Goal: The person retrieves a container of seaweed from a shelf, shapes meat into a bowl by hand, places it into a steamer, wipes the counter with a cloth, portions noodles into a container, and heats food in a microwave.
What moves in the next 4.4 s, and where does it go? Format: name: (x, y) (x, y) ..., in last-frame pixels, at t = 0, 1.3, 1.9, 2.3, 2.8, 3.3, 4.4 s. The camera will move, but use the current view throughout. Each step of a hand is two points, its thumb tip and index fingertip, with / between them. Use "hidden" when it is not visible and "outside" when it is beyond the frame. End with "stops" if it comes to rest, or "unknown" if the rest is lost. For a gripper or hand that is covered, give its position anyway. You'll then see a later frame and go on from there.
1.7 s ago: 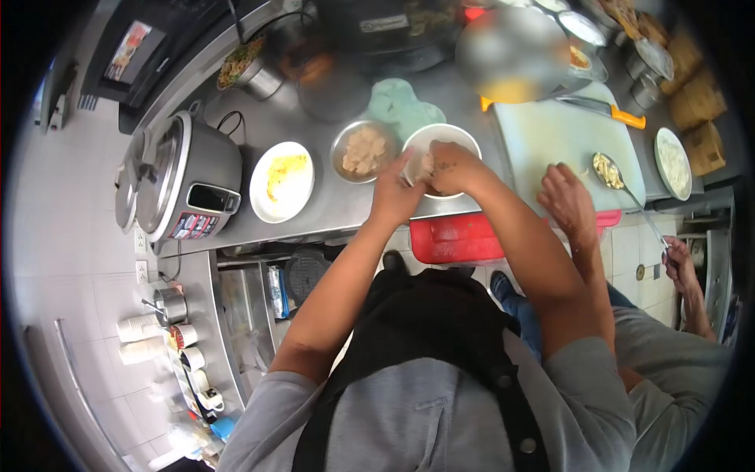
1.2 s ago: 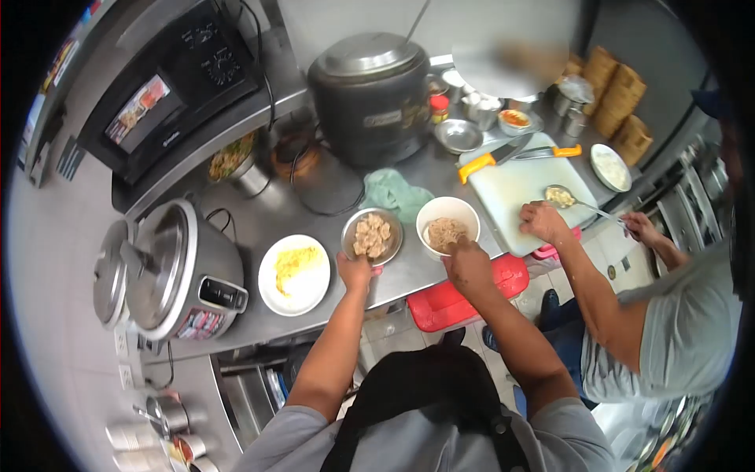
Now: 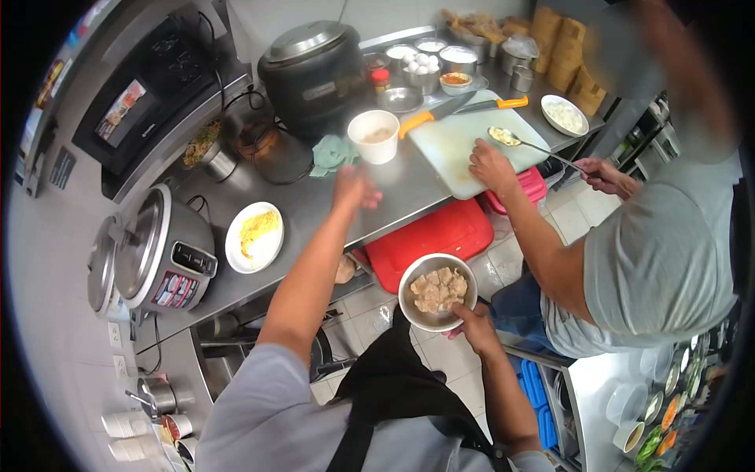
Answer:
steel bowl of meatballs: (438, 291) (378, 178) (378, 178) (402, 166) (564, 121) (639, 139) (654, 121)
white paper tub of minced meat: (374, 136) (468, 32) (491, 62) stops
left hand: (368, 162)/(360, 165) (348, 187)/(336, 191) (360, 198)/(357, 197) (379, 176)/(374, 181) (549, 108)/(549, 104) (642, 132)/(647, 126) (659, 111)/(658, 108)
right hand: (456, 301)/(447, 307) (483, 38)/(479, 46) (505, 63)/(504, 68) (499, 63)/(497, 67) (591, 124)/(583, 120) (656, 146)/(650, 144) (665, 124)/(661, 122)

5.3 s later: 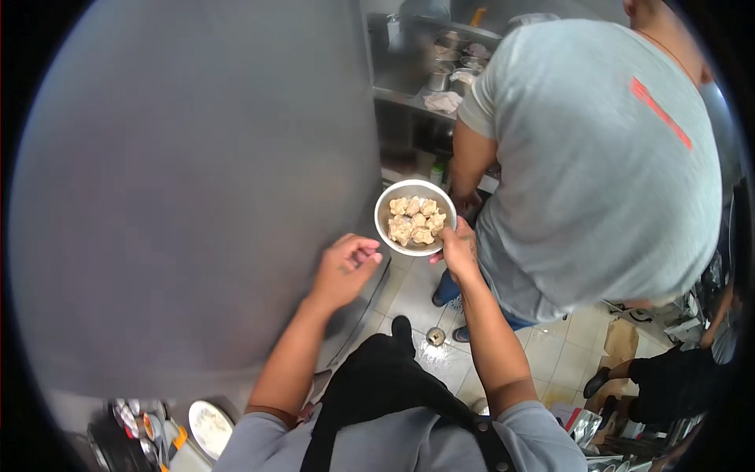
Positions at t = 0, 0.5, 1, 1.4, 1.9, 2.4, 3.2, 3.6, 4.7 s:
steel bowl of meatballs: (415, 217) (409, 232) (416, 212) (466, 167) (459, 122) (537, 136) (595, 126) (582, 82) hidden
domed steel steamer lid with white towel: hidden (546, 63) (546, 63) (546, 63) (546, 63) (546, 63) (549, 62) (530, 28) (553, 57)
left hand: (377, 256)/(377, 245) (400, 279)/(392, 272) (398, 287)/(390, 282) (414, 163)/(426, 175) (438, 115)/(442, 128) (478, 56)/(472, 56) (555, 20)/(541, 13) outside (551, 18)/(538, 12)
right hand: (442, 226)/(438, 216) (428, 243)/(429, 236) (435, 234)/(438, 226) (493, 184)/(489, 181) (497, 135)/(492, 141) (563, 139)/(560, 141) (613, 132)/(613, 130) (600, 77)/(601, 79) (600, 83)/(607, 85)

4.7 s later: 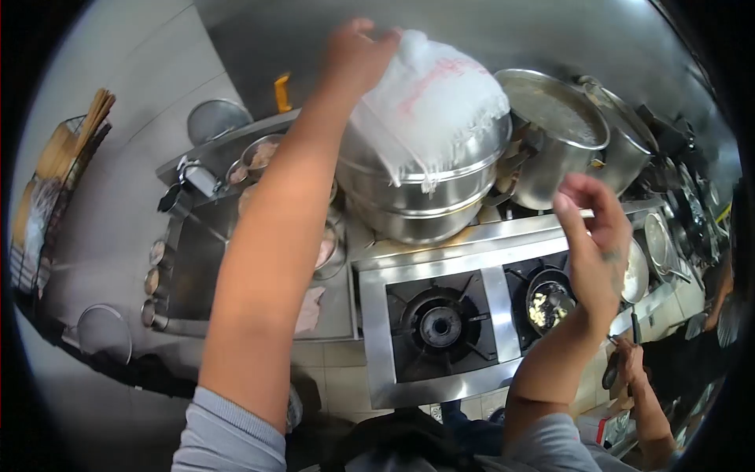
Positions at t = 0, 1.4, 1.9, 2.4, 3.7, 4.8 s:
right hand: (559, 195)/(570, 178) (281, 427)/(289, 418) outside unknown

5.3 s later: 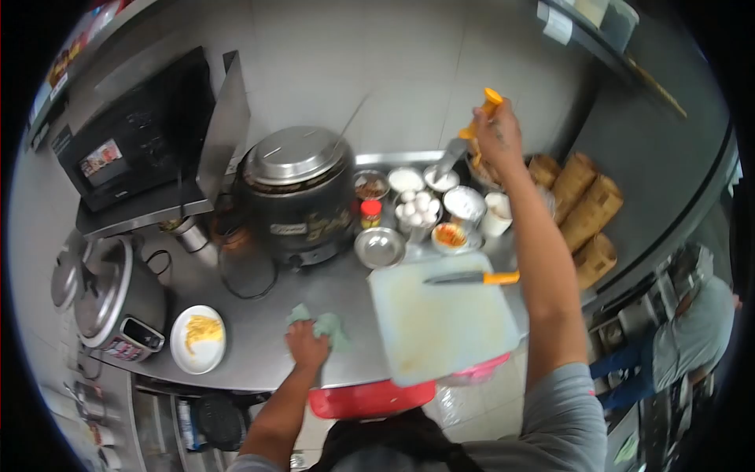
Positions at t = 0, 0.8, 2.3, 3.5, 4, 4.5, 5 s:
light green cloth: (319, 324) (319, 328) (363, 353) (307, 321) (311, 328) stops
orange-handled cleaver: (470, 132) (412, 133) stops
orange-handled pointed knife: (478, 278) (478, 278) (384, 362) (446, 267) stops
left hand: (321, 333)/(313, 319) (325, 329)/(315, 315) (366, 335)/(367, 335) (317, 344)/(302, 323) (378, 384)/(379, 369) (405, 451)/(409, 443) outside
right hand: (477, 107)/(491, 102) (410, 114)/(417, 114) (402, 386)/(408, 374) (465, 367)/(473, 353) outside outside outside

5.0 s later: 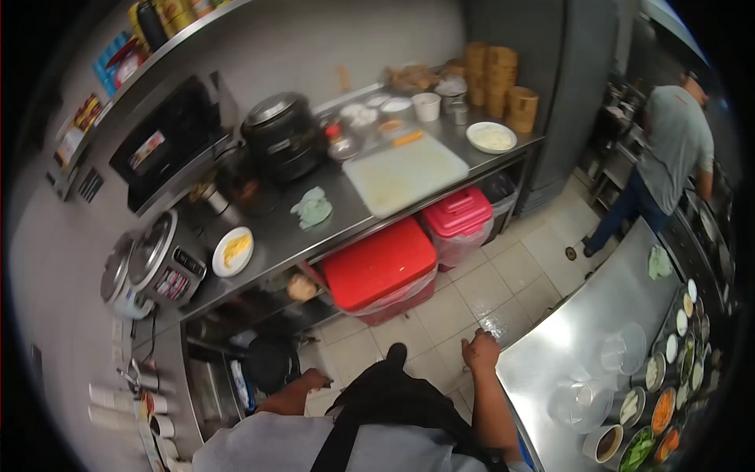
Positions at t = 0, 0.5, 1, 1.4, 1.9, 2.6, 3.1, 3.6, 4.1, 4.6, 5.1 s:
black microwave door: (147, 150) (147, 150) (147, 150) (147, 150) (147, 150) (147, 150) (147, 150) (142, 165) (127, 199) stops
clear plastic bag of noodles: hidden hidden hidden hidden hidden hidden hidden hidden (157, 146) (161, 151) (161, 180)
left hand: (330, 377)/(322, 382) (336, 361)/(334, 364) (323, 251)/(324, 248) (323, 209)/(311, 202) (329, 199)/(315, 207) (322, 259)/(320, 267) (236, 366)/(235, 368) (136, 267)/(133, 264) (136, 216)/(120, 216) (162, 363)/(163, 370) (182, 382)/(179, 382)
right hand: (464, 339)/(479, 334) (458, 343)/(477, 340) (447, 300)/(465, 302) (428, 120)/(429, 122) outside (346, 18)/(340, 23) (185, 171)/(191, 151) (188, 172)/(191, 145) (159, 148)/(161, 139) (156, 135)/(161, 131) (149, 158)/(148, 156)

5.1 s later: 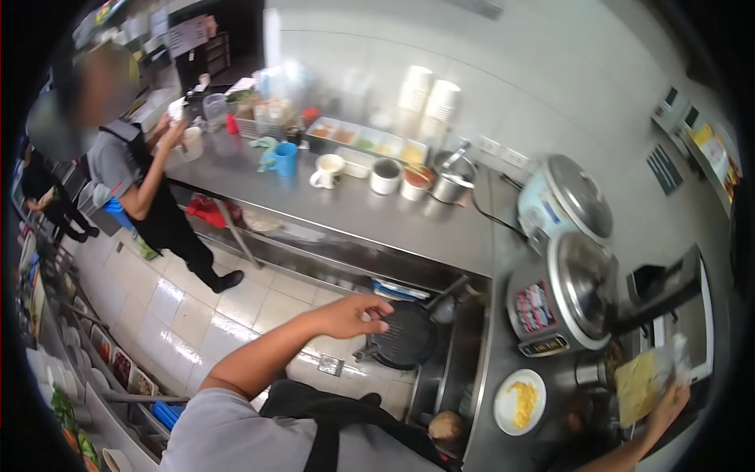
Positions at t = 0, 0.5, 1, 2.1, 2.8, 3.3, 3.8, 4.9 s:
clear plastic bag of noodles: (645, 380) (273, 281) (227, 178) (260, 116) (251, 110) (284, 158) (287, 171) (270, 125)
white paper takeaway cup: hidden hidden hidden (442, 60) (285, 190) (283, 183) (281, 175) (281, 175)
small white paper slip: hidden hidden hidden hidden hidden hidden (196, 141) (216, 196)
left hand: (383, 326)/(391, 309) (260, 288)/(266, 276) (218, 178)/(222, 170) (249, 114)/(255, 108) (247, 105)/(252, 101) (281, 143)/(289, 144) (211, 158)/(219, 143) (217, 195)/(221, 198)
right hand: (676, 376)/(680, 366) (272, 276)/(268, 267) (397, 111)/(404, 107) (447, 67)/(450, 66) (296, 197)/(292, 200) (286, 161)/(298, 162) (287, 172)/(299, 170) (287, 105)/(293, 109)

